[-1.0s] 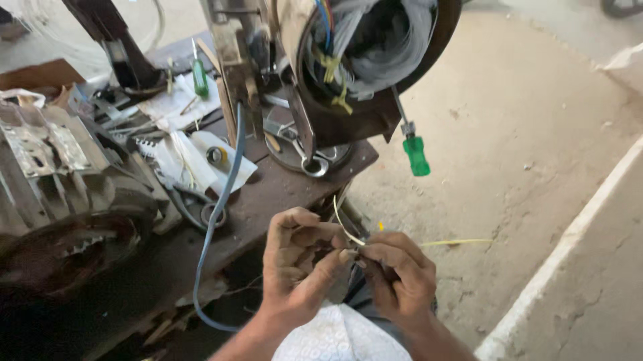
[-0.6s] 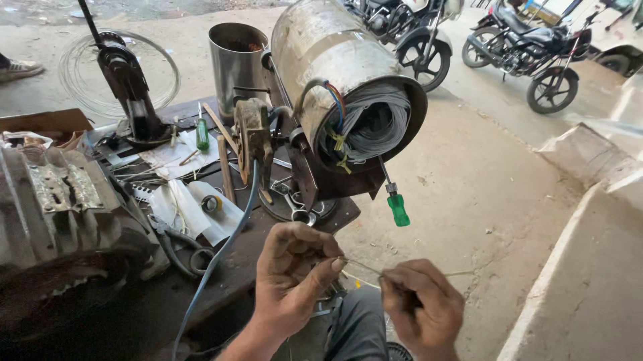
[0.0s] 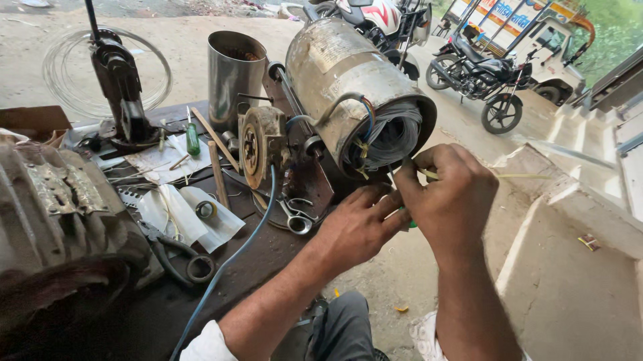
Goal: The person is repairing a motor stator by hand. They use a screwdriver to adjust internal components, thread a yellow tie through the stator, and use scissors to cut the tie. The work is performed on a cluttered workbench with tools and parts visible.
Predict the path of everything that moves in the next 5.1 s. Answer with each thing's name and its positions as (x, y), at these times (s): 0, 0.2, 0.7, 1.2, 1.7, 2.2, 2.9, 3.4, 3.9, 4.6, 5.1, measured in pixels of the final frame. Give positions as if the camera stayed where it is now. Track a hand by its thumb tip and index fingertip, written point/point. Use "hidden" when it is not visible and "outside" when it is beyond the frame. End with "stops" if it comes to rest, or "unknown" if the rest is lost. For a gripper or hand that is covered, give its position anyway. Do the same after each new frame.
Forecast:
large green-handled screwdriver: (407, 217) (407, 222) (405, 223) hidden hidden hidden hidden hidden (411, 191) (341, 231) (311, 245)
long yellow tie string: (434, 175) (422, 168) (412, 165) (410, 172) (406, 169) (398, 158) (396, 159) (472, 150) (440, 170) (391, 199) (392, 195)
left hand: (400, 227)/(412, 209) (395, 227)/(411, 214) (399, 228)/(406, 213) (397, 228)/(405, 213) (397, 227)/(405, 212) (396, 224)/(406, 216) (395, 226)/(404, 217) (394, 232)/(406, 218) (422, 200)/(419, 174) (347, 232)/(346, 216) (260, 261)/(263, 233)
right hand: (405, 159)/(419, 165) (393, 153)/(410, 159) (383, 153)/(403, 154) (391, 158)/(400, 156) (386, 158)/(395, 154) (379, 156)/(393, 145) (382, 155)/(396, 151) (386, 161)/(400, 157) (410, 143)/(399, 130) (428, 178)/(449, 147) (379, 175)/(387, 169)

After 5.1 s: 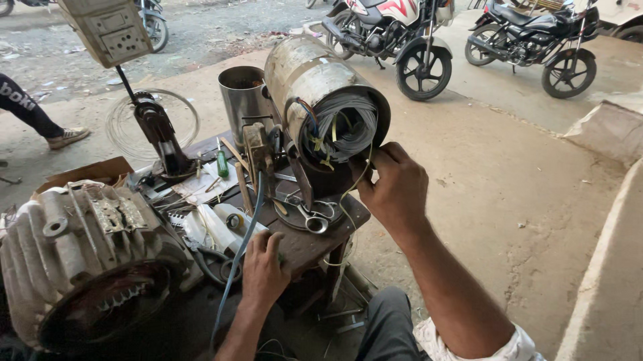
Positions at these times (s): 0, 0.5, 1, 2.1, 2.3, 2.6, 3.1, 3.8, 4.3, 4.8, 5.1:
large green-handled screwdriver: (284, 232) (260, 247) hidden hidden (353, 251) (413, 225) (409, 189) (410, 192) (405, 208) (443, 199) (322, 279)
long yellow tie string: (360, 178) (358, 175) (360, 179) (360, 179) (360, 179) (360, 179) (348, 165) (346, 164) (342, 161) (346, 157) (339, 171)
left hand: (281, 260)/(279, 234) (329, 222)/(332, 207) (353, 144)/(365, 124) (288, 245)/(277, 225) (341, 253)/(329, 243) (381, 233)/(368, 217) (383, 218)/(367, 192) (382, 217)/(372, 200) (368, 211)/(353, 198) (370, 216)/(359, 194) (318, 203)/(310, 183)
right hand: (356, 162)/(363, 155) (351, 166)/(364, 158) (367, 170)/(378, 154) (322, 275)/(327, 259) (343, 271)/(345, 227) (394, 230)/(401, 204) (394, 187)/(398, 170) (400, 197)/(392, 191) (405, 213)/(394, 206) (434, 204)/(442, 186) (324, 294)/(323, 284)

